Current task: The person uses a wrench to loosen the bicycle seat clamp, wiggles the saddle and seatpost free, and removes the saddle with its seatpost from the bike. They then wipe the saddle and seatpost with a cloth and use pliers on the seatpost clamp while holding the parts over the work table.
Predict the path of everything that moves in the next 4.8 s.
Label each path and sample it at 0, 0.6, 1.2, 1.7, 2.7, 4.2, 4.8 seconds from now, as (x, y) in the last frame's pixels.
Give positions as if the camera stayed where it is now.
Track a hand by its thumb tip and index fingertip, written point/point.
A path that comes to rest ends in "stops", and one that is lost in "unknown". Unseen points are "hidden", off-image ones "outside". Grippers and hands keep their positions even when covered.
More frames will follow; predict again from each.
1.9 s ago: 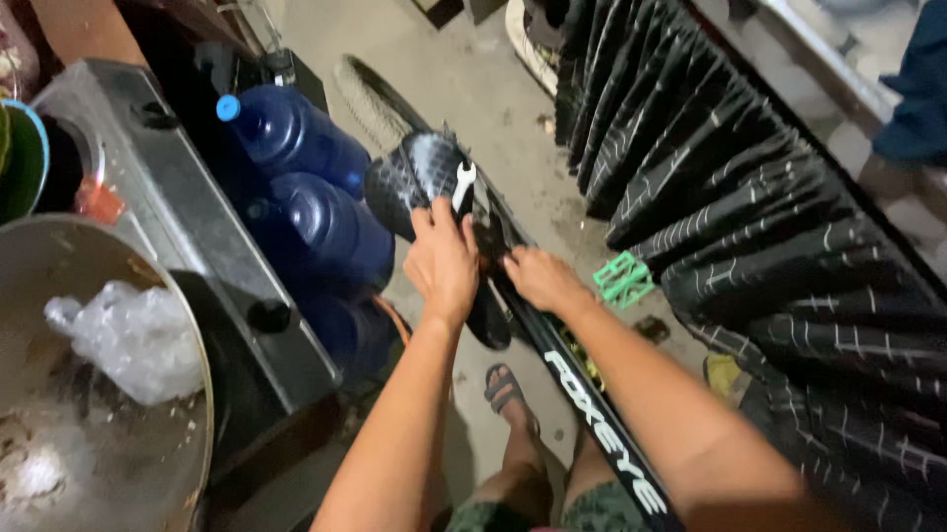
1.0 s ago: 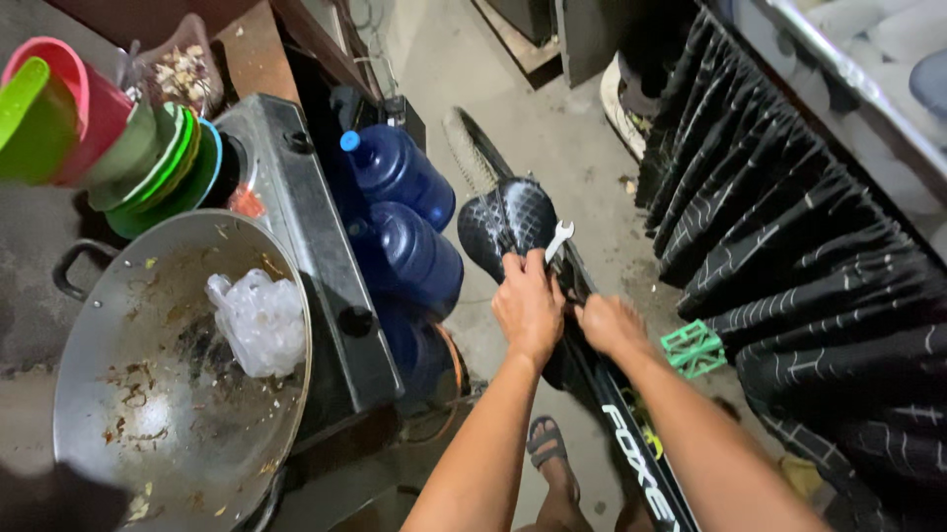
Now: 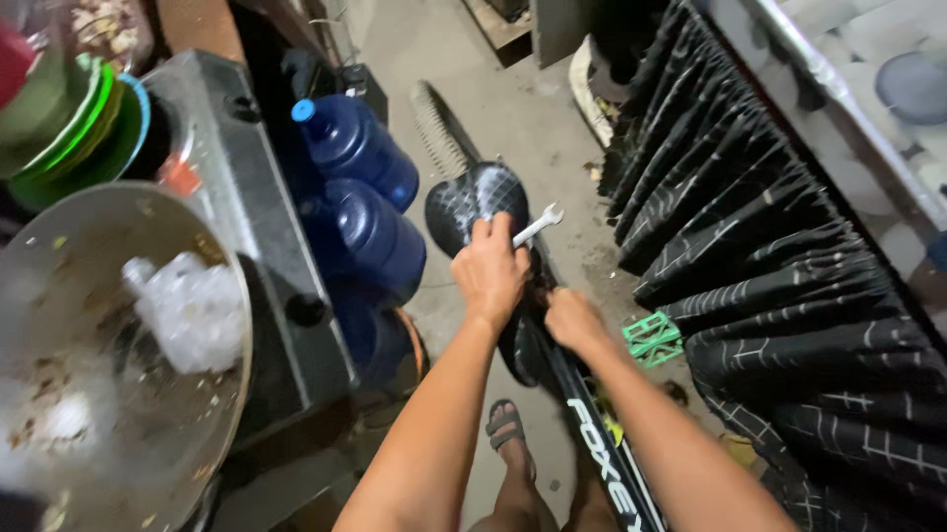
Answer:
black Foxeye bicycle: (545, 340) (540, 331) (520, 327) (505, 335) (509, 333) (510, 344) (492, 313)
silver open-end wrench: (536, 226) (534, 229) (506, 237) (483, 243) (487, 247) (494, 264) (487, 257)
red-handled pliers: (547, 300) (590, 336) (590, 343) (581, 345) (583, 346) (590, 360) (577, 357)
left hand: (520, 245)/(507, 229) (521, 249)/(507, 236) (506, 250)/(486, 239) (483, 258)/(462, 246) (487, 256)/(467, 248) (492, 275)/(475, 263) (486, 269)/(469, 257)
right hand: (548, 298)/(555, 305) (550, 319)/(550, 319) (528, 314)/(533, 315) (505, 308)/(522, 323) (521, 331)/(523, 328) (516, 340)/(517, 322) (509, 327)/(520, 321)

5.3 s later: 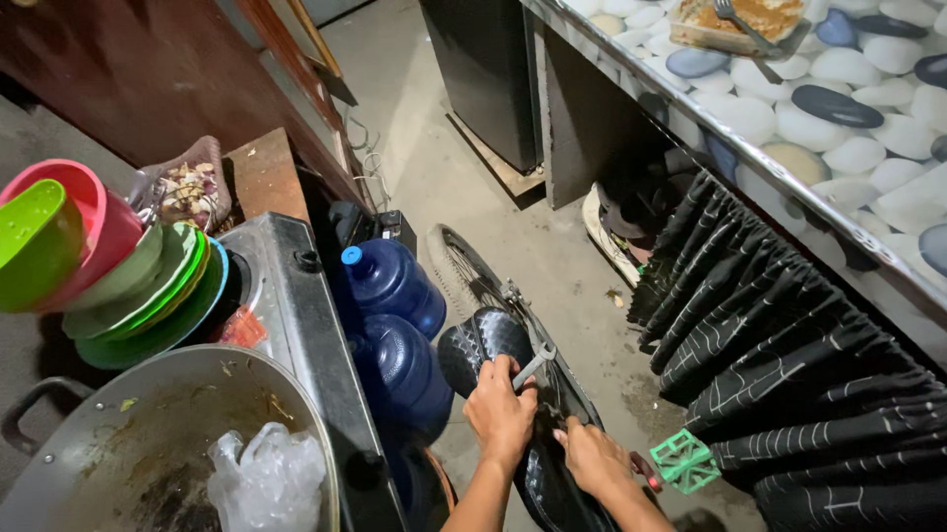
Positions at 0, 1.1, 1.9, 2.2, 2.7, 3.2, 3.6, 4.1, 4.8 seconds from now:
black Foxeye bicycle: (547, 429) (525, 369) (517, 342) (508, 329) (519, 321) (530, 329) (532, 325) (515, 307) (505, 263)
silver open-end wrench: (533, 366) (509, 303) (495, 273) (489, 266) (491, 249) (466, 252) hidden hidden hidden
red-handled pliers: (636, 465) (601, 389) (553, 345) (539, 332) (545, 325) (548, 322) (569, 283) (546, 285) hidden
left hand: (530, 381)/(514, 370) (511, 312)/(494, 307) (496, 282)/(481, 278) (491, 275)/(477, 268) (483, 261)/(478, 252) (475, 264)/(439, 244) (462, 256)/(428, 265) (446, 252)/(454, 269) (476, 244)/(467, 264)
right hand: (557, 434)/(574, 436) (532, 370)/(543, 368) (515, 325)/(541, 344) (512, 321)/(536, 335) (538, 327)/(551, 327) (556, 335)/(555, 324) (565, 290)/(573, 304) (532, 291)/(522, 310) (539, 299)/(533, 313)

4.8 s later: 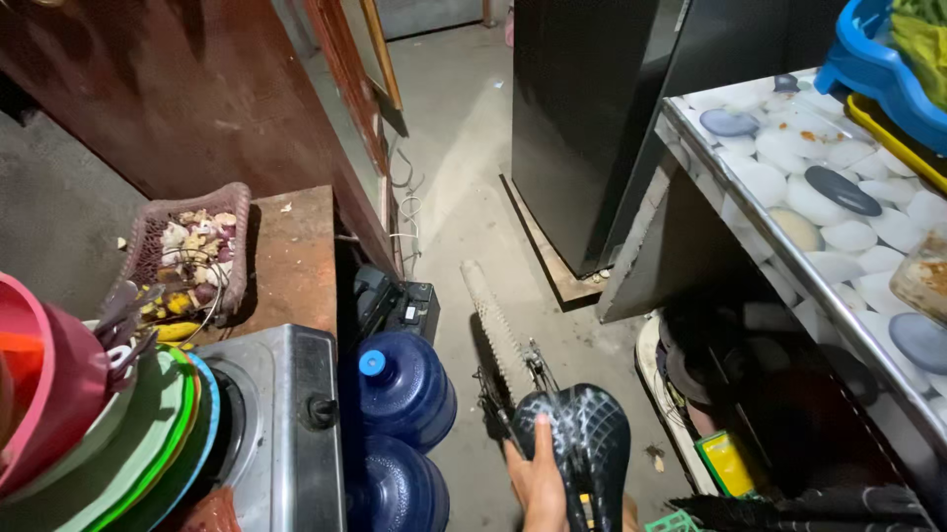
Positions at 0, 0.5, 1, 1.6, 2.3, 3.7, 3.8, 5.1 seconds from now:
black Foxeye bicycle: (574, 451) (615, 413) (607, 359) (570, 295) (553, 284) (539, 326) (543, 321) (529, 322)
left hand: (542, 419)/(518, 421) (579, 365)/(562, 377) (581, 326)/(566, 343) (543, 269)/(540, 280) (521, 238)/(511, 253) (506, 266)/(493, 247) (508, 259)/(498, 244) (527, 262)/(495, 237)
right hand: (590, 461)/(577, 471) (614, 437)/(600, 447) (606, 398)/(597, 408) (577, 349)/(569, 357) (570, 336)/(567, 344) (556, 327)/(559, 332) (552, 327)/(555, 334) (535, 318)/(541, 324)

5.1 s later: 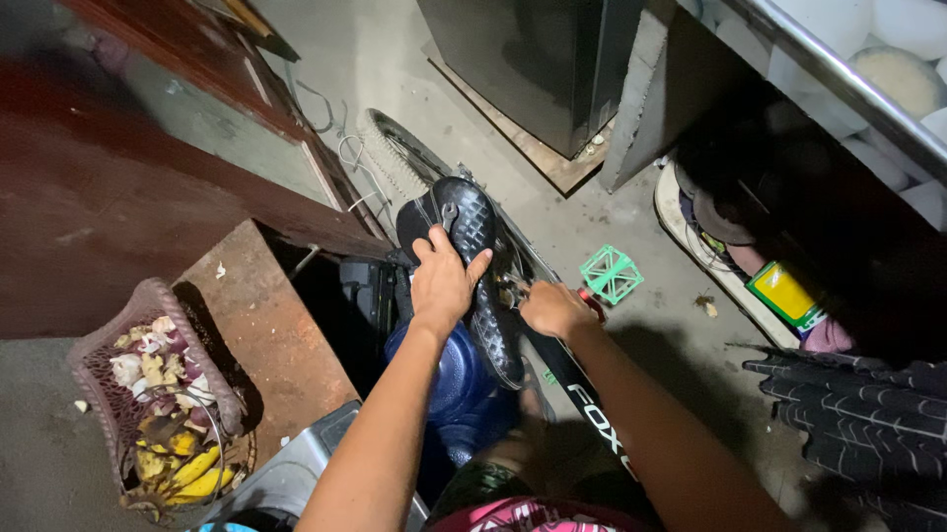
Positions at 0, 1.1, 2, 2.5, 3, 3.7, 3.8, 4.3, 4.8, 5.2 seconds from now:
black Foxeye bicycle: (521, 325) (515, 324) (526, 320) (551, 338) (563, 351) (607, 385) (617, 397) (647, 435) (660, 471) (677, 501)
silver open-end wrench: (447, 220) (438, 206) (439, 219) (487, 234) (497, 242) (532, 264) (539, 274) (568, 313) hidden hidden
red-handled pliers: (570, 299) (557, 293) (522, 269) hidden hidden hidden hidden hidden hidden hidden
left hand: (491, 254)/(439, 233) (482, 244)/(429, 220) (495, 258)/(422, 216) (532, 276)/(468, 229) (544, 280)/(481, 237) (581, 302)/(511, 256) (590, 312)/(518, 267) (617, 350)/(543, 303) (636, 388)/(559, 338) (646, 421)/(565, 368)
right hand: (525, 304)/(534, 300) (508, 293)/(528, 281) (511, 269)/(535, 280) (539, 281)/(566, 291) (552, 289)/(581, 294) (584, 309)/(611, 313) (592, 320)/(619, 324) (617, 356)/(640, 357) (635, 384)/(651, 389) (639, 411)/(660, 413)

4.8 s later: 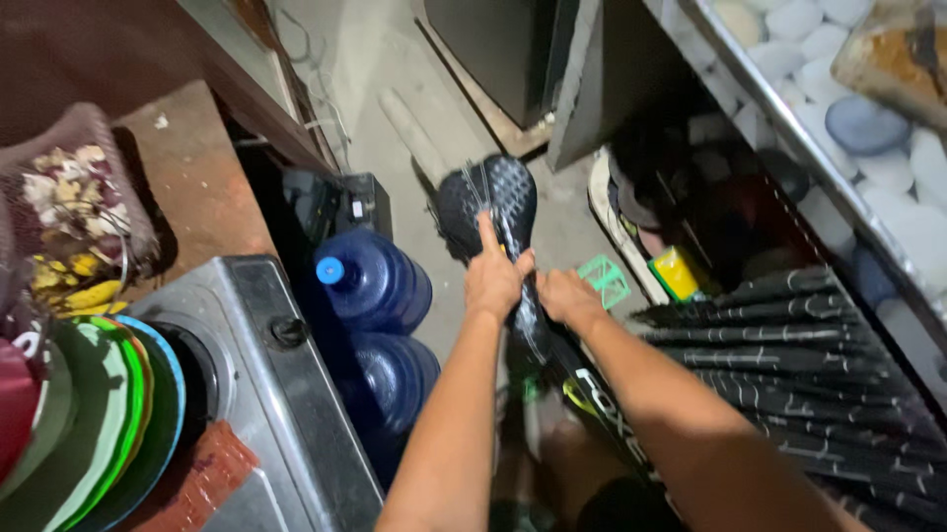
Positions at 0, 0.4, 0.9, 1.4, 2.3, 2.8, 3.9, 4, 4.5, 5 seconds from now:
black Foxeye bicycle: (540, 325) (548, 346) (558, 368) (551, 361) (547, 369) (545, 350) (548, 358) (548, 359) (538, 348) (533, 345)
red-handled pliers: hidden hidden (553, 309) (547, 316) (574, 333) (551, 319) (543, 326) (542, 325) (534, 321) (553, 325)
left hand: (532, 256)/(477, 211) (534, 278)/(478, 231) (539, 299)/(484, 255) (531, 306)/(469, 262) (525, 320)/(459, 269) (516, 311)/(453, 265) (520, 329)/(455, 275) (520, 330)/(454, 276) (462, 307)/(415, 300) (486, 330)/(481, 324)
right hand: (537, 275)/(551, 289) (535, 292)/(554, 306) (550, 313)/(562, 327) (543, 315)/(557, 330) (533, 330)/(540, 323) (539, 318)/(554, 330) (530, 330)/(553, 334) (530, 331)/(553, 333) (535, 333)/(546, 313) (574, 347)/(558, 325)

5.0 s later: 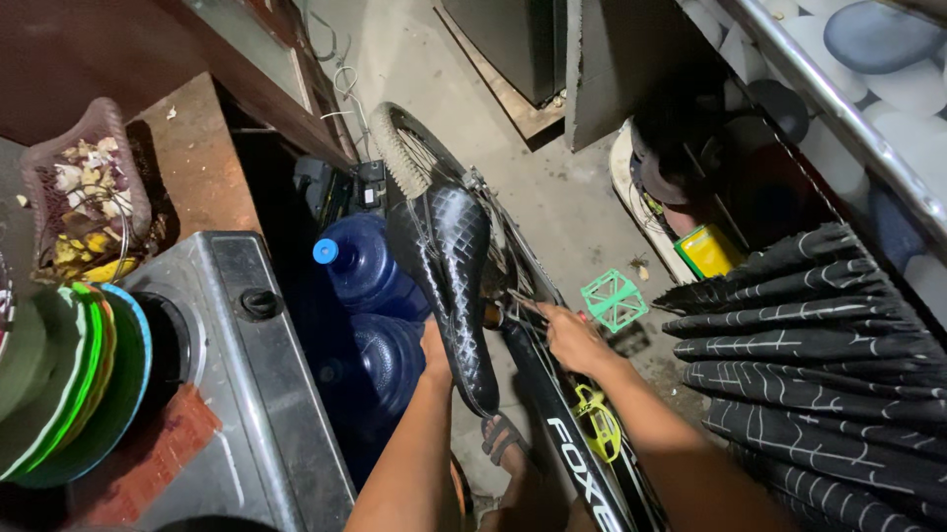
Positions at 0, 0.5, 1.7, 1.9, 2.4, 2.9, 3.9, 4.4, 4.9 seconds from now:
silver open-end wrench: hidden hidden hidden (416, 297) (410, 250) (445, 240) stops
red-handled pliers: (533, 306) (536, 311) (527, 308) (521, 311) (515, 311) (577, 321) stops
left hand: (465, 312)/(462, 306) (462, 320)/(468, 320) (473, 312)/(469, 301) (423, 303)/(416, 304) (426, 261)/(397, 266) (476, 257)/(432, 245) (485, 271)/(437, 252) stops
right hand: (553, 329)/(540, 307) (548, 333)/(546, 319) (543, 339)/(551, 326) (539, 343)/(544, 334) (515, 328)/(525, 327) (509, 308)/(523, 310) (527, 320)/(528, 311) (492, 308)/(522, 313) (511, 296)/(528, 313)

